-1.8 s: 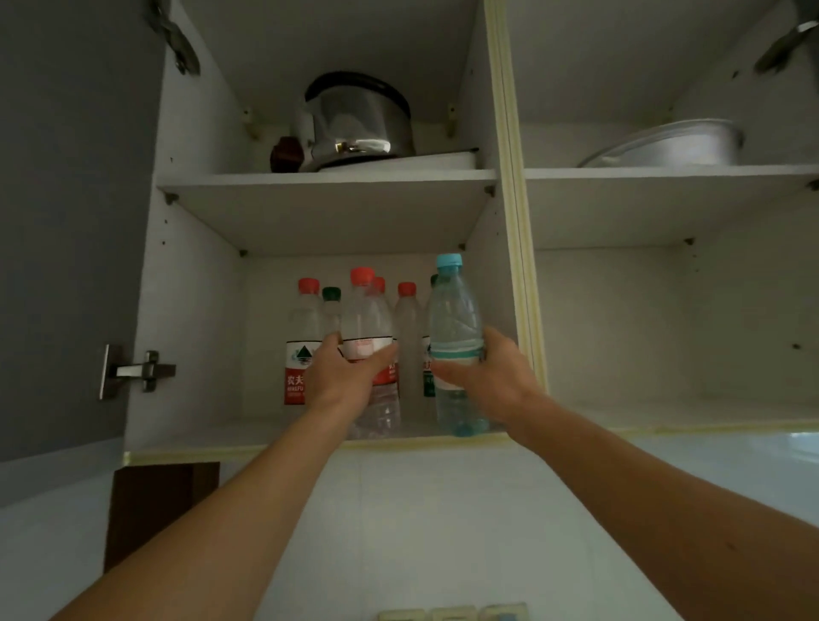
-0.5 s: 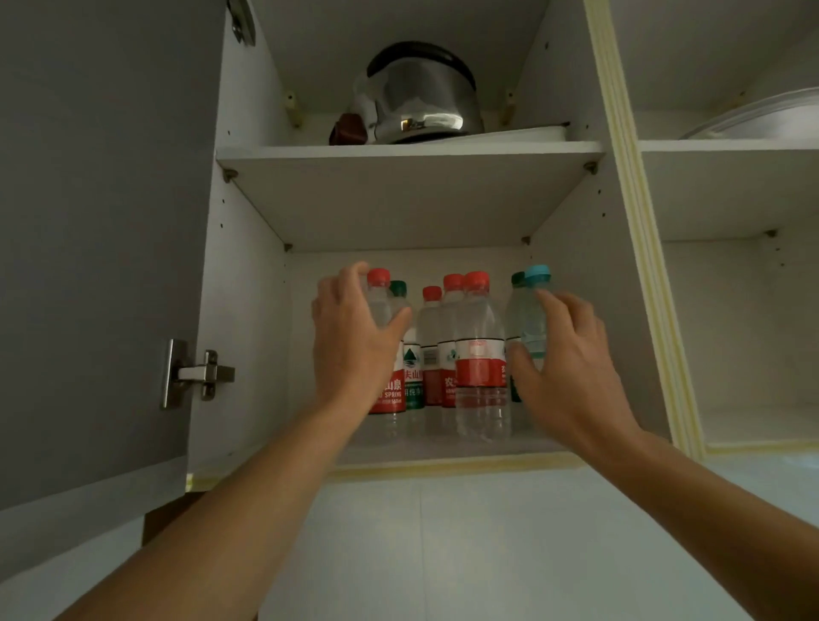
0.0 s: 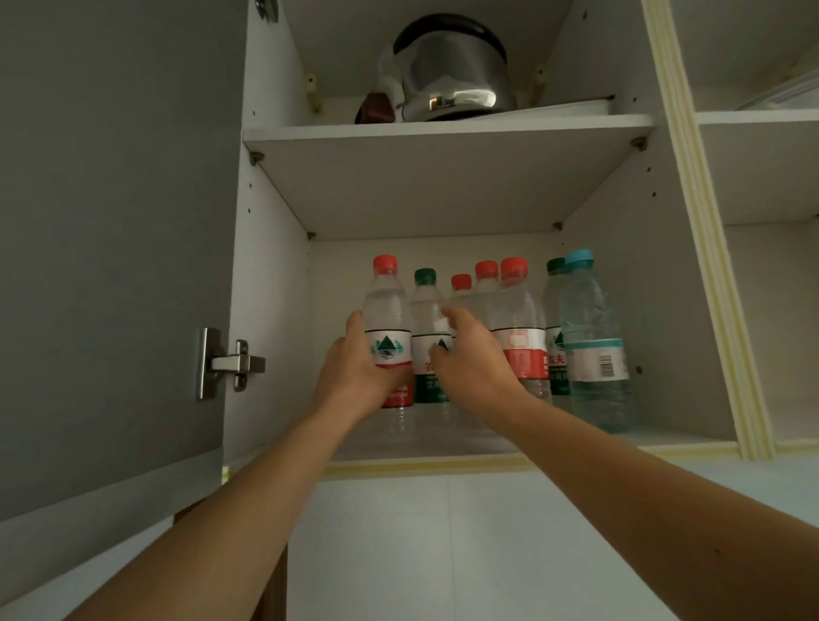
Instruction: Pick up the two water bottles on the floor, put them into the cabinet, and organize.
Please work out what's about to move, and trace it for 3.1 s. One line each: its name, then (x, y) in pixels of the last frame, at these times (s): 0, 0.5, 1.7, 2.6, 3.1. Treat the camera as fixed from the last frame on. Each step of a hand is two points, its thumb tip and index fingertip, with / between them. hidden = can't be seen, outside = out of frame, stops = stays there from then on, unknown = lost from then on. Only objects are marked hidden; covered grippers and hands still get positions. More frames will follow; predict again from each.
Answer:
red-capped bottle with green mountain logo: (389, 343) (334, 347) (330, 353) stops
green-capped bottle with green label: (430, 343) (419, 348) (373, 353) (367, 353) (360, 353)
left hand: (418, 362)/(380, 322) (353, 372)/(313, 320) (316, 386)/(332, 311) (323, 382)/(323, 315) (333, 366)/(323, 315)
right hand: (435, 349)/(439, 304) (419, 374)/(425, 371) (367, 381)/(382, 362) (364, 379)/(373, 368) (361, 378)/(378, 364)

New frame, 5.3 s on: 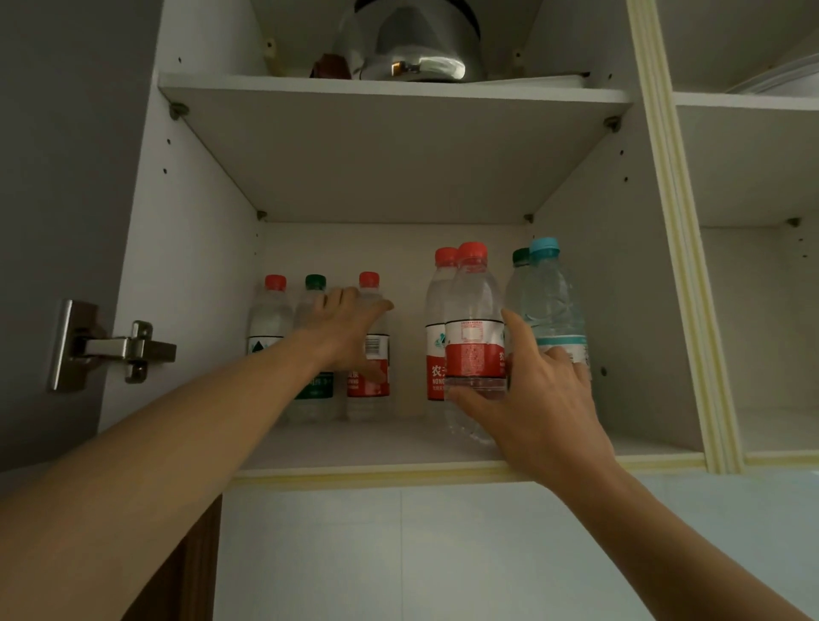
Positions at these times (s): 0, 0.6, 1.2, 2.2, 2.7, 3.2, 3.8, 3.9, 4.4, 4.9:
short red-capped bottle with red and white label: (475, 343) (475, 343) (457, 340) (392, 349) (391, 350) (394, 355) (394, 354) (393, 354) (398, 342) (398, 342)
left hand: (385, 379)/(387, 299) (361, 377)/(370, 299) (489, 322)/(450, 287) (420, 346)/(381, 290) (402, 396)/(408, 291) (409, 393)/(405, 304) (403, 390)/(403, 304) (403, 391)/(403, 303) (402, 305)/(382, 272) (556, 328)/(521, 293)
right hand: (448, 381)/(509, 303) (448, 381)/(509, 305) (453, 374)/(489, 322) (437, 387)/(462, 344) (416, 388)/(453, 346) (418, 393)/(444, 359) (424, 390)/(448, 358) (425, 389)/(448, 357) (431, 339)/(429, 337) (534, 379)/(576, 315)

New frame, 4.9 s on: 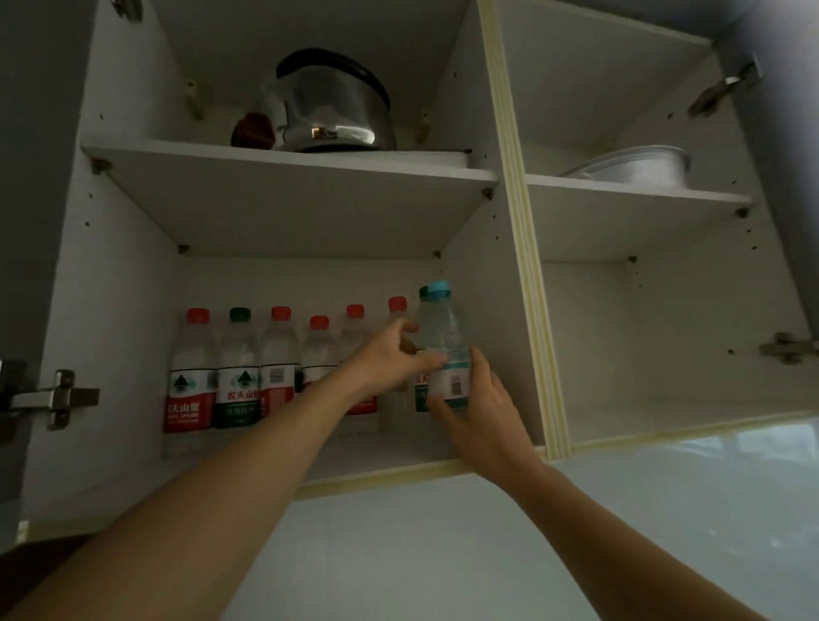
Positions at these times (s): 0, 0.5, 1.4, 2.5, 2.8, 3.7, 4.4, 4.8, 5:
red-capped bottle without label: (398, 339) (398, 339) (398, 339) (393, 366) (391, 367) (393, 369) (400, 361) stops
blue-capped bottle with teal label: (445, 361) (401, 366) (232, 376) stops
left hand: (448, 354)/(424, 324) (423, 358)/(404, 330) (339, 347)/(306, 266) (413, 392)/(397, 309) (410, 408)/(401, 317) (403, 403)/(395, 325) (389, 330)/(391, 347) (534, 486)/(568, 545) outside
right hand: (430, 396)/(463, 343) (439, 401)/(458, 359) (418, 417)/(444, 353) (426, 401)/(460, 349) (425, 413)/(431, 329) (436, 404)/(422, 325) (435, 365)/(445, 379) (699, 512)/(698, 588) outside

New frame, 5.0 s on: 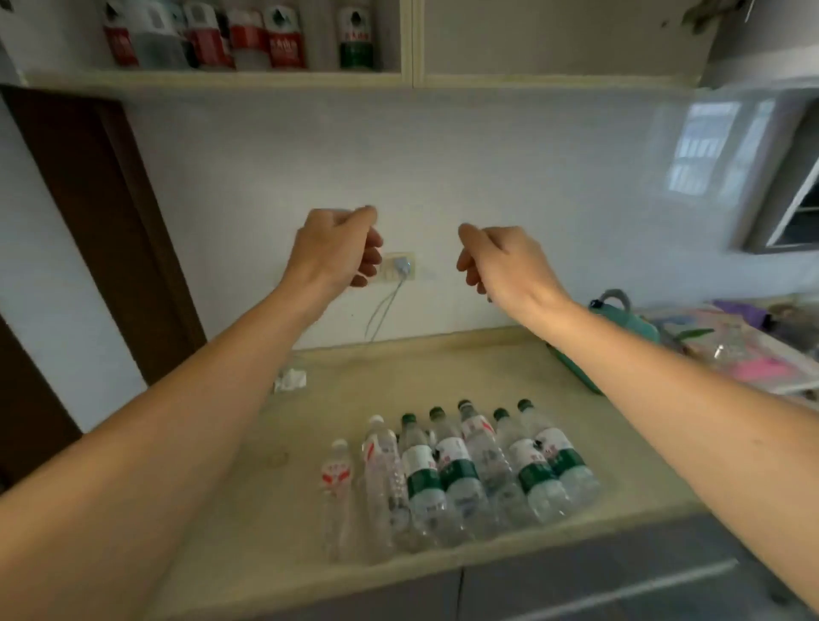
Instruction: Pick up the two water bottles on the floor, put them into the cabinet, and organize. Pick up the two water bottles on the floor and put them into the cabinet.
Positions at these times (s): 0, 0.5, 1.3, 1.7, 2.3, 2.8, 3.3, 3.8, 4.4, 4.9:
left hand: (369, 213)/(380, 245) (431, 597)/outside outside outside outside outside outside outside outside outside
right hand: (467, 229)/(460, 274) outside outside outside outside outside outside outside outside outside

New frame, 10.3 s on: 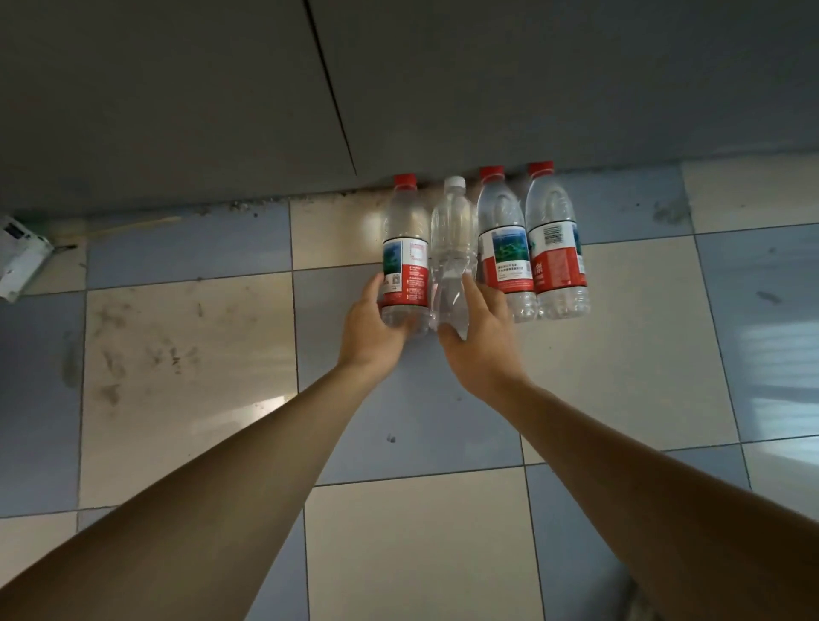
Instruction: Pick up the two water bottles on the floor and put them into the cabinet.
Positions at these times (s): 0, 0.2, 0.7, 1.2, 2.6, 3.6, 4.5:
red-capped bottle with landscape label: (404, 259) (393, 289) (370, 362) (363, 357) (356, 323) hidden hidden
faceted clear bottle with white cap: (453, 256) (441, 290) (418, 351) (426, 340) (457, 321) hidden hidden
left hand: (425, 314)/(388, 272) (407, 349)/(373, 302) (387, 354)/(349, 324) (382, 316)/(351, 278) (392, 358)/(355, 308) unknown
right hand: (441, 323)/(465, 269) (425, 365)/(446, 308) (411, 327)/(434, 295) (402, 306)/(426, 287) (424, 358)/(453, 305) unknown

